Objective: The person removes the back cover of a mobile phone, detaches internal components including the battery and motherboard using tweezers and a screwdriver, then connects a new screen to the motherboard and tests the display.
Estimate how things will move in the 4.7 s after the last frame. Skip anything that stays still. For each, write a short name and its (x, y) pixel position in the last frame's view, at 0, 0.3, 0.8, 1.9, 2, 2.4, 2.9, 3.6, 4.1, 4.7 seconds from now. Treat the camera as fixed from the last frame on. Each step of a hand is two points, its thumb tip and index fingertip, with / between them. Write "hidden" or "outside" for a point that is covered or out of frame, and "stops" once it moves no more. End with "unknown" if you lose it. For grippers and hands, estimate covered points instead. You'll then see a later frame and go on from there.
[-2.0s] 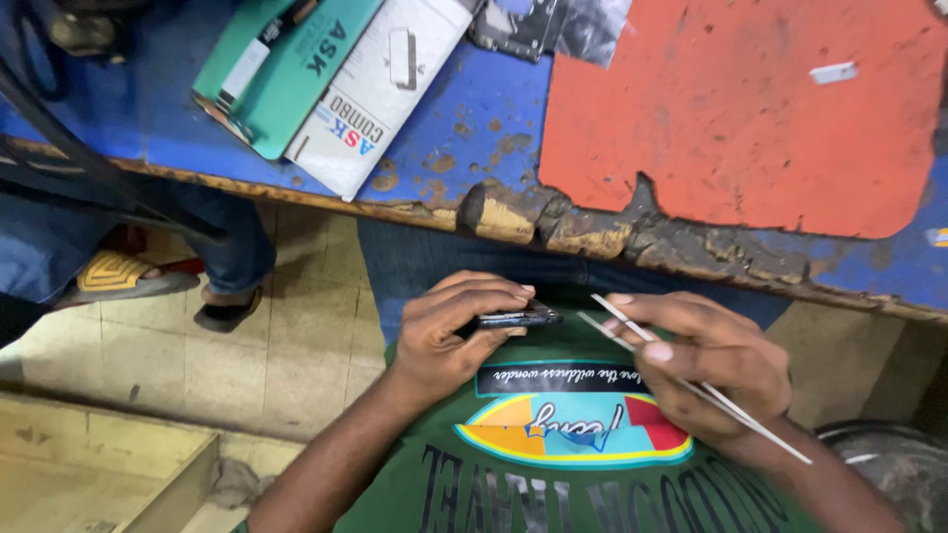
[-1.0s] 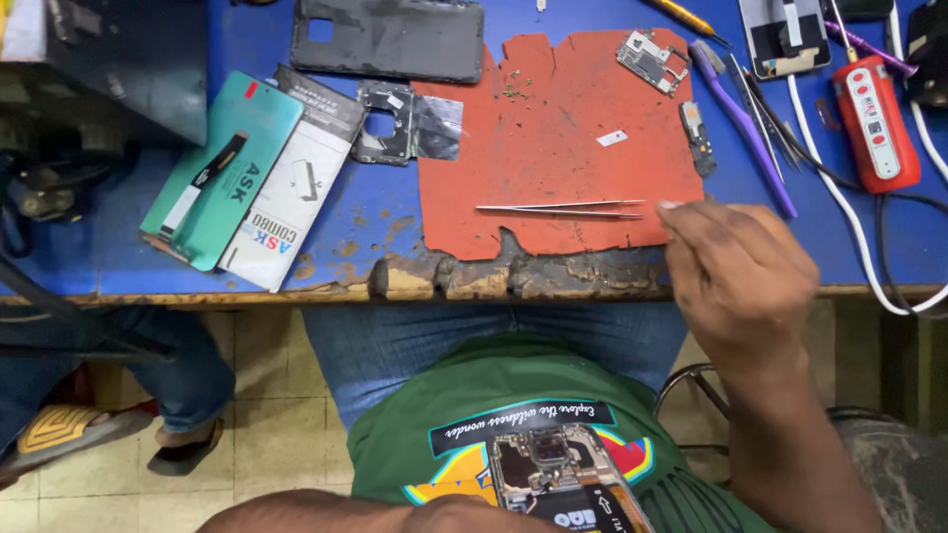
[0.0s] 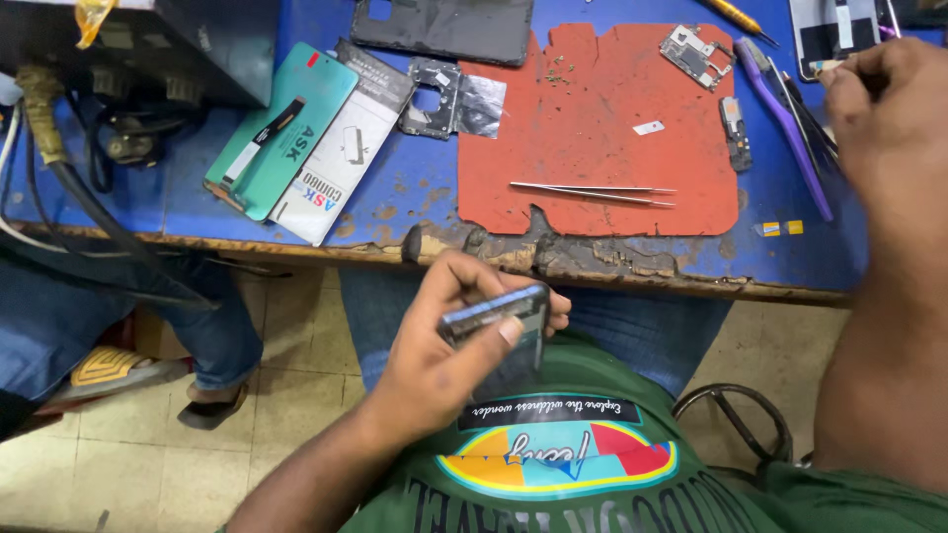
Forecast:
opened smartphone body: (501, 329) (510, 384) (498, 190) (506, 199) (506, 201) (498, 202) (489, 202) (492, 212) (496, 214) (501, 221)
thin black cable with plug: (818, 136) (793, 94) (820, 248) (934, 202) (929, 203) (919, 201) (893, 200) (828, 203) stops
left hand: (515, 328)/(499, 301) (522, 396)/(519, 358) (592, 245)/(605, 211) (613, 246)/(606, 227) (611, 250)/(600, 237) (603, 248)/(595, 226) (600, 252)/(594, 229) (617, 259)/(606, 239) (618, 259)/(610, 246) (617, 271)/(609, 254)
right hand: (830, 74)/(839, 78) (785, 97)/(805, 82) (686, 253)/(709, 238) (633, 257)/(650, 240) (631, 258)/(648, 240) (641, 267)/(672, 231) (652, 261)/(676, 233) (623, 258)/(644, 240) (618, 262)/(647, 243) (611, 271)/(645, 252)

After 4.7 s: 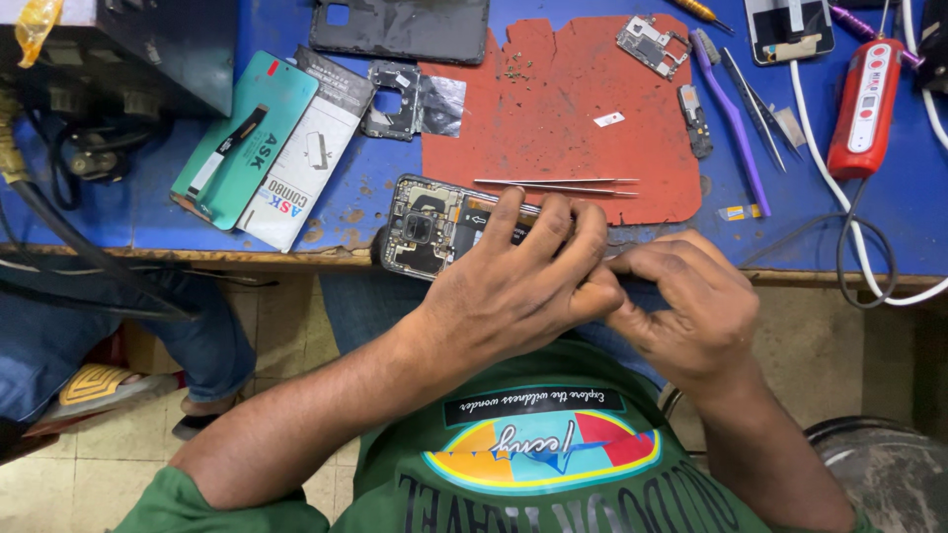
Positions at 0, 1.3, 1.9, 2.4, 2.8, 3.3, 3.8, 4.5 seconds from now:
opened smartphone body: (474, 235) (483, 379) (477, 372) (478, 363) (487, 363) (492, 365) (496, 368) (486, 369)
long silver tweezers: (560, 185) (560, 185) (578, 187) (599, 333) (585, 378) (580, 392) (570, 398) (592, 375)
thin black cable with plug: (785, 240) hidden (645, 288) stops
left hand: (593, 282)/(584, 267) (499, 393)/(473, 368) (494, 390)/(469, 365) (493, 377)/(472, 352) (495, 378)/(481, 351) (500, 383)/(490, 351) (497, 383)/(489, 356) (501, 381)/(479, 354)
right hand: (587, 282)/(620, 262) (649, 221)/(641, 201) (613, 206)/(619, 190) (586, 358)/(598, 333) (551, 381)/(568, 362) (542, 382)/(561, 370) (528, 399)/(539, 378) (562, 378)/(570, 369)

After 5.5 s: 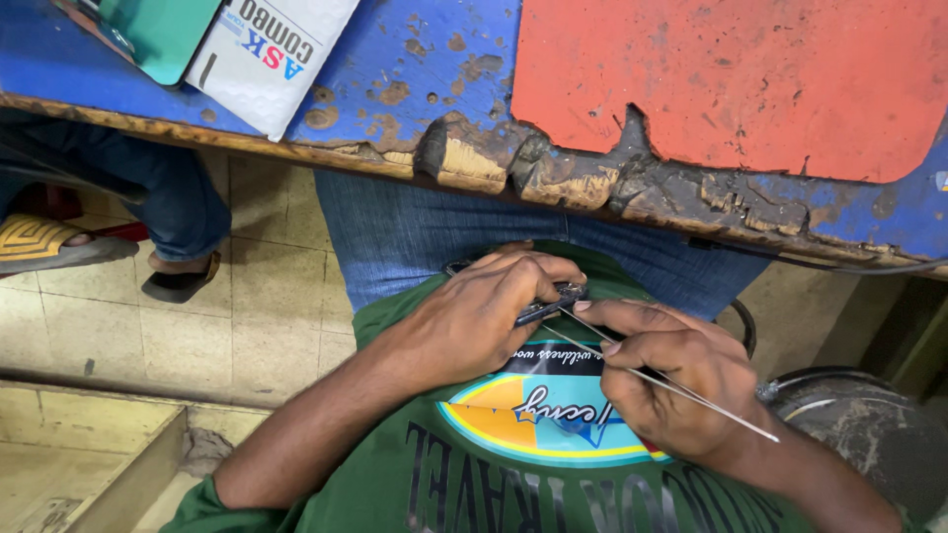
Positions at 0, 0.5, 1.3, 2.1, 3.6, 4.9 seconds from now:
opened smartphone body: (545, 305) (541, 309) (535, 311) (531, 316) (531, 311) (589, 447)
long silver tweezers: (664, 379) (671, 365) (681, 324) (673, 345) (719, 359) (940, 172)
left hand: (549, 323)/(544, 290) (548, 325)/(544, 296) (550, 330)/(536, 295) (552, 332)/(536, 299) (549, 324)/(532, 300) outside
right hand: (600, 349)/(635, 342) (597, 349)/(624, 333) (647, 332)/(658, 316) (610, 347)/(627, 340) (658, 353)/(667, 345) outside/(770, 294)

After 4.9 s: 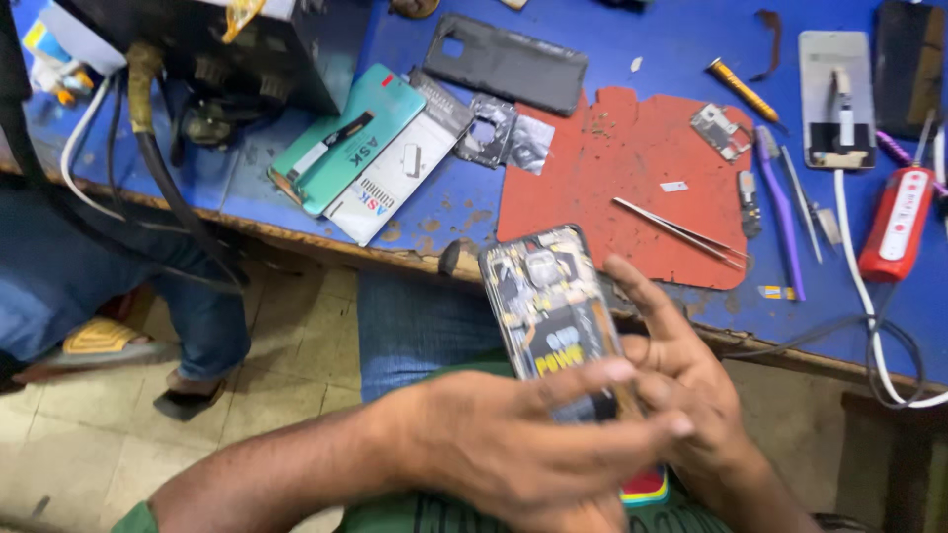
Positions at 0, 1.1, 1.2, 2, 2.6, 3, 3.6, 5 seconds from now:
opened smartphone body: (560, 329) (244, 341) (193, 342) (161, 309) (334, 237) (508, 183) (564, 112) (547, 65)
replacement screen with green backing: (348, 141) (348, 141) (320, 157) (414, 198) (495, 235) (646, 210) (823, 205) (709, 214)
white ASK combo LCD package: (397, 170) (397, 170) (357, 224) (419, 250) (413, 147) stops
left hand: (609, 501)/(614, 460) (211, 333)/(223, 258) (152, 341)/(167, 267) (120, 306)/(141, 233) (358, 250)/(348, 156) (532, 194)/(535, 102) (500, 55)/(591, 47) (533, 101)/outside
right hand: (635, 376)/(622, 268) (358, 238)/(344, 199) (307, 239)/(274, 169) (418, 217)/(340, 132) (506, 273)/(462, 155) (624, 297)/(682, 122) (811, 249)/(818, 123) (644, 236)/(709, 115)

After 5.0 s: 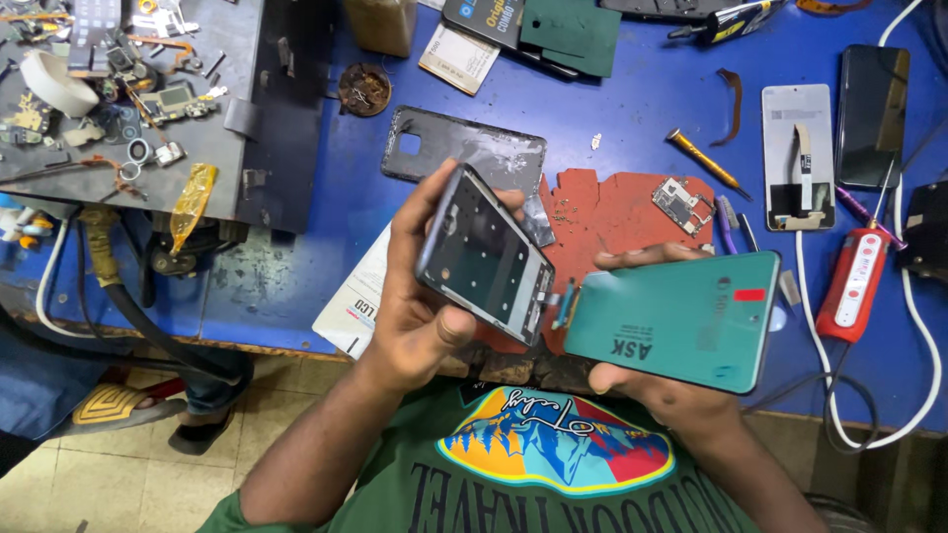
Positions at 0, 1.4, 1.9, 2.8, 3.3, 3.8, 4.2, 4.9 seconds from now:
opened smartphone body: (486, 255) (487, 264) (469, 256) (467, 244) (478, 265) (509, 288) stops
replacement screen with green backing: (670, 320) (494, 249) (472, 250) hidden hidden hidden hidden hidden
left hand: (468, 325)/(446, 164) (449, 267)/(451, 155) (476, 231)/(444, 153) (444, 234)/(497, 202) (424, 266)/(526, 240) (534, 306)/(541, 276) (537, 309)/(535, 282) (525, 308)/(523, 295)
right hand: (599, 384)/(657, 253) (510, 372)/(521, 275) (549, 332)/(523, 287) (549, 330)/(514, 307) (519, 354)/(514, 331) (564, 299)/(554, 275) (544, 289)/(532, 260) (535, 309)/(523, 260)

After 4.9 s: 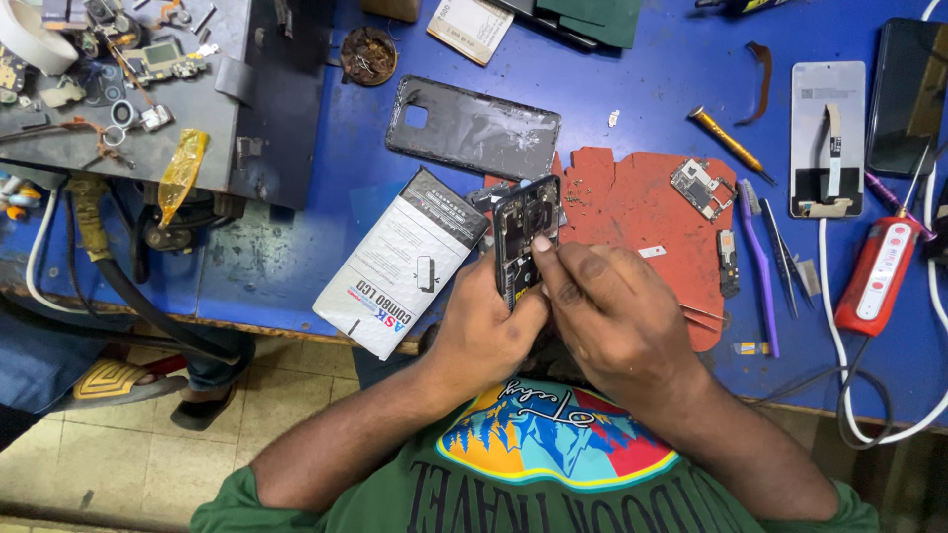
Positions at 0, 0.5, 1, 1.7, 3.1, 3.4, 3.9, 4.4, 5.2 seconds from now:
opened smartphone body: (524, 259) (525, 266) (522, 270) (526, 227) (610, 91) (618, 94) (619, 94) (615, 93) (604, 94)
replacement screen with green backing: hidden hidden hidden (517, 234) (603, 96) (609, 102) (608, 104) (606, 99) (597, 98)
left hand: (541, 287)/(539, 273) (551, 290)/(554, 256) (547, 289)/(546, 259) (566, 268)/(541, 189) (639, 130)/(579, 8) (643, 127)/(596, 1) (649, 120)/outside (641, 119)/(588, 1) (640, 128)/(579, 5)
right hand: (552, 289)/(542, 239) (570, 281)/(549, 247) (557, 300)/(521, 246) (545, 309)/(562, 237) (634, 192)/(646, 127) (643, 193)/(654, 127) (642, 195)/(658, 126) (638, 186)/(650, 113) (629, 192)/(637, 123)

